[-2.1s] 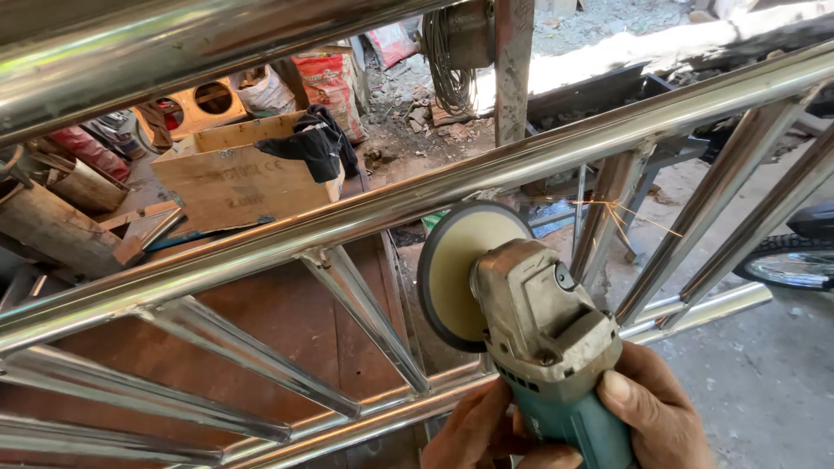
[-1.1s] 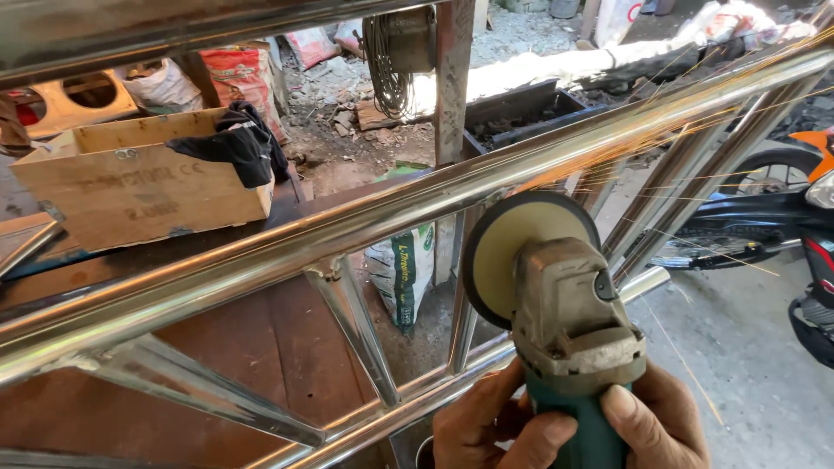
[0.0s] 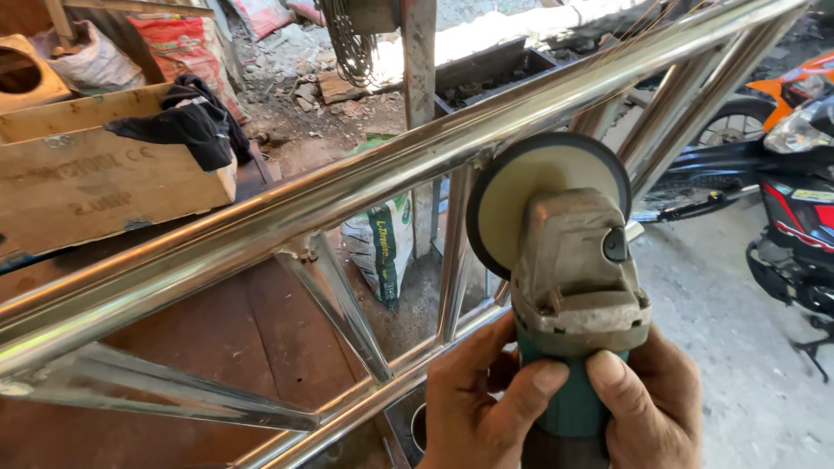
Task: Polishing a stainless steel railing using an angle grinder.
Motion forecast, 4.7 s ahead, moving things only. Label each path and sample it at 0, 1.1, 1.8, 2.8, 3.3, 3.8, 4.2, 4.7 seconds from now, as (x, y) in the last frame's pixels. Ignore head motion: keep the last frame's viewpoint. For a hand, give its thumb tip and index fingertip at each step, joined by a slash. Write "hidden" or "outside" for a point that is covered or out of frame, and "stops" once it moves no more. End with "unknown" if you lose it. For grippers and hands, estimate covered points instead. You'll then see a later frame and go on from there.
teal angle grinder with polishing disc: (573, 289) (579, 290) (571, 301) (568, 278) (590, 273) (591, 265) (591, 269) (577, 286)
left hand: (552, 378)/(543, 311) (562, 376)/(540, 306) (589, 384)/(558, 320) (599, 355)/(562, 301) (589, 352)/(552, 293) (578, 349)/(547, 281) (570, 347)/(552, 280) (547, 359)/(528, 297)
right hand: (602, 366)/(581, 307) (620, 379)/(626, 332) (611, 383)/(607, 339) (620, 352)/(591, 308) (640, 349)/(621, 300) (632, 339)/(616, 301) (632, 343)/(617, 300) (622, 361)/(616, 318)

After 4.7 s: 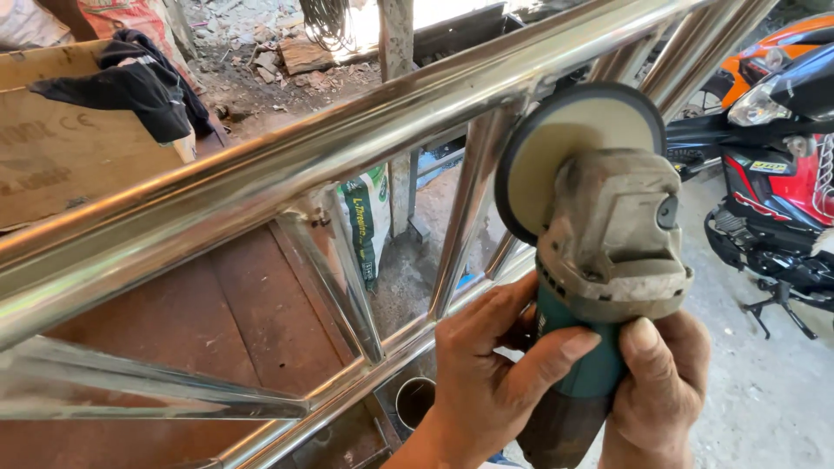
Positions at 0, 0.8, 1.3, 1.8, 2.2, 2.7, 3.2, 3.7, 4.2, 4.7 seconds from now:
teal angle grinder with polishing disc: (603, 261) (570, 282) (565, 288) (575, 284) (584, 285) (580, 283) (575, 261) (603, 261) (573, 285) (561, 292)
left hand: (587, 344)/(561, 275) (521, 369)/(511, 295) (497, 377)/(493, 300) (508, 366)/(505, 298) (561, 371)/(557, 296) (632, 367)/(591, 307) (659, 342)/(608, 281) (635, 352)/(603, 290) (539, 386)/(560, 326) (517, 383)/(550, 323)
right hand: (645, 338)/(634, 292) (614, 376)/(624, 328) (609, 388)/(630, 346) (621, 376)/(639, 341) (609, 377)/(591, 314) (607, 368)/(595, 320) (598, 336)/(582, 297) (625, 360)/(598, 289) (570, 391)/(578, 302) (552, 392)/(568, 298)

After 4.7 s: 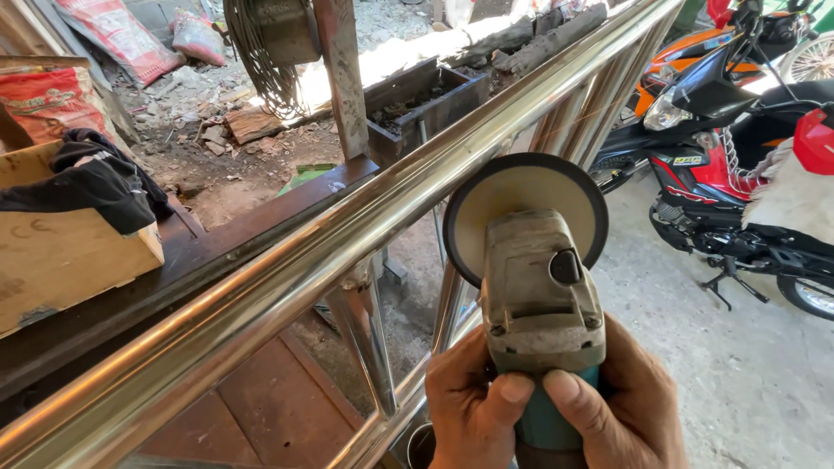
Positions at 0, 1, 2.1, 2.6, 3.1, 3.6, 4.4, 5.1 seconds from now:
teal angle grinder with polishing disc: (540, 300) (570, 255) (598, 201) (595, 200) (599, 199) (589, 199) (556, 220) (553, 222)
left hand: (524, 377)/(537, 326) (603, 320)/(568, 283) (661, 228)/(598, 228) (669, 221)/(607, 226) (676, 209)/(614, 210) (662, 211)/(615, 209) (665, 199)/(619, 197) (685, 199)/(623, 207)
right hand: (552, 382)/(546, 303) (614, 335)/(581, 284) (656, 221)/(578, 214) (651, 224)/(573, 217) (647, 215)/(581, 223) (636, 210)/(575, 217) (570, 240)/(533, 240) (571, 242)/(530, 243)

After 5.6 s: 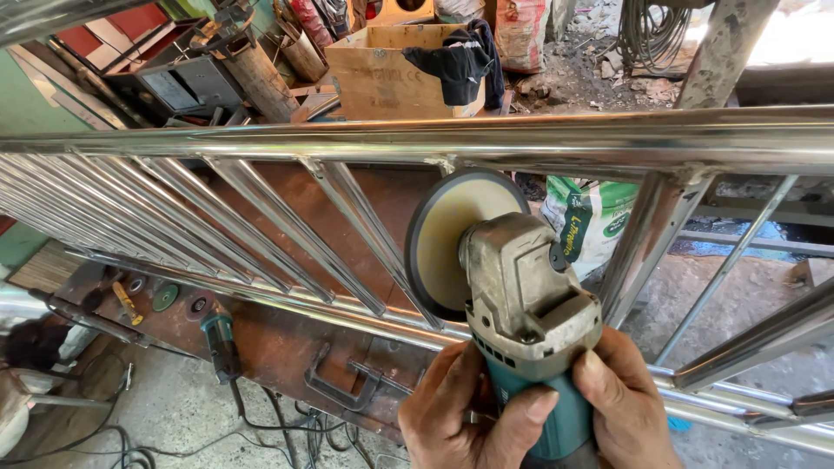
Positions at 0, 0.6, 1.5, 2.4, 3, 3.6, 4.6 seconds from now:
teal angle grinder with polishing disc: (524, 310) (525, 311) (502, 309) (506, 315) (476, 314) (449, 318) (449, 322)
left hand: (546, 394)/(512, 339) (537, 415)/(502, 349) (470, 396)/(471, 327) (427, 376)/(452, 324) (384, 367)/(416, 326) (356, 352)/(404, 338) (346, 338)/(401, 325)
right hand: (588, 369)/(570, 328) (589, 381)/(570, 333) (559, 397)/(559, 342) (561, 410)/(578, 368) (501, 411)/(548, 370) (452, 402)/(491, 350) (449, 405)/(501, 362)

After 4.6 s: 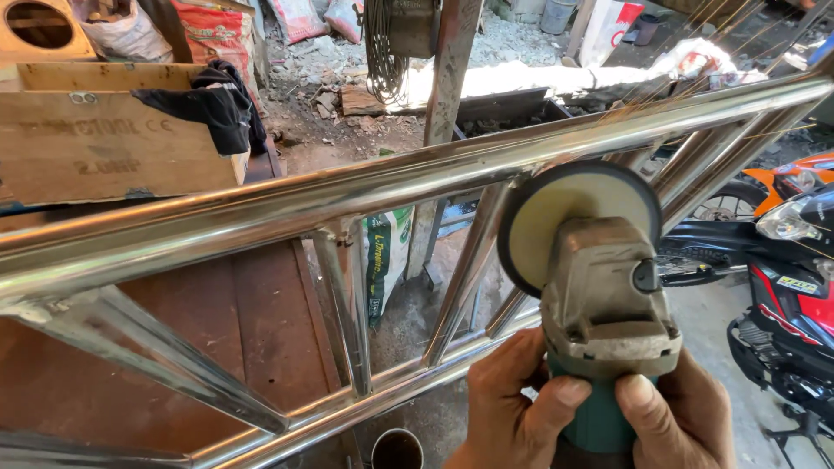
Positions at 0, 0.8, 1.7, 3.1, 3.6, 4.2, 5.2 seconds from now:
teal angle grinder with polishing disc: (603, 307) (623, 295) (678, 260) (647, 263) (637, 265) stops
left hand: (579, 383)/(581, 337) (604, 372)/(601, 319) (714, 312)/(683, 270) (631, 300)/(637, 274) (607, 291)/(625, 275) (606, 291)/(622, 277) (606, 287)/(622, 262)
right hand: (629, 389)/(611, 327) (645, 379)/(629, 308) (698, 320)/(655, 286) (645, 340)/(643, 296) (638, 339)/(637, 301) (635, 334)/(635, 296) (630, 337)/(630, 297)

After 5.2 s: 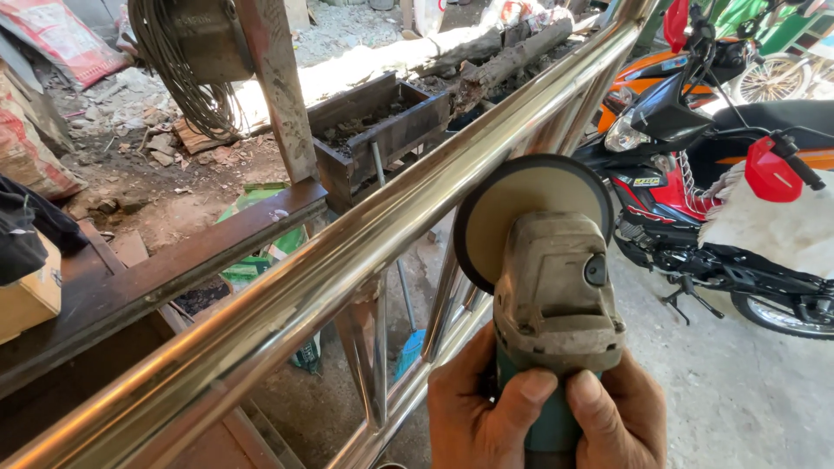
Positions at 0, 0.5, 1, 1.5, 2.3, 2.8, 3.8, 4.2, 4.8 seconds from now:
teal angle grinder with polishing disc: (554, 302) (554, 305) (564, 299) (567, 291) (574, 291) (571, 295) (553, 309) (557, 297) (544, 285)
left hand: (546, 381)/(545, 315) (547, 383)/(548, 320) (566, 378)/(562, 311) (579, 367)/(570, 302) (577, 377)/(569, 308) (564, 376)/(563, 312) (536, 397)/(553, 336) (556, 382)/(550, 308) (626, 360)/(575, 290)
right hand: (578, 384)/(558, 322) (583, 387)/(568, 327) (598, 386)/(585, 324) (612, 379)/(605, 339) (619, 378)/(612, 340) (616, 385)/(611, 344) (588, 391)/(561, 328) (611, 376)/(602, 339) (591, 350)/(565, 309)

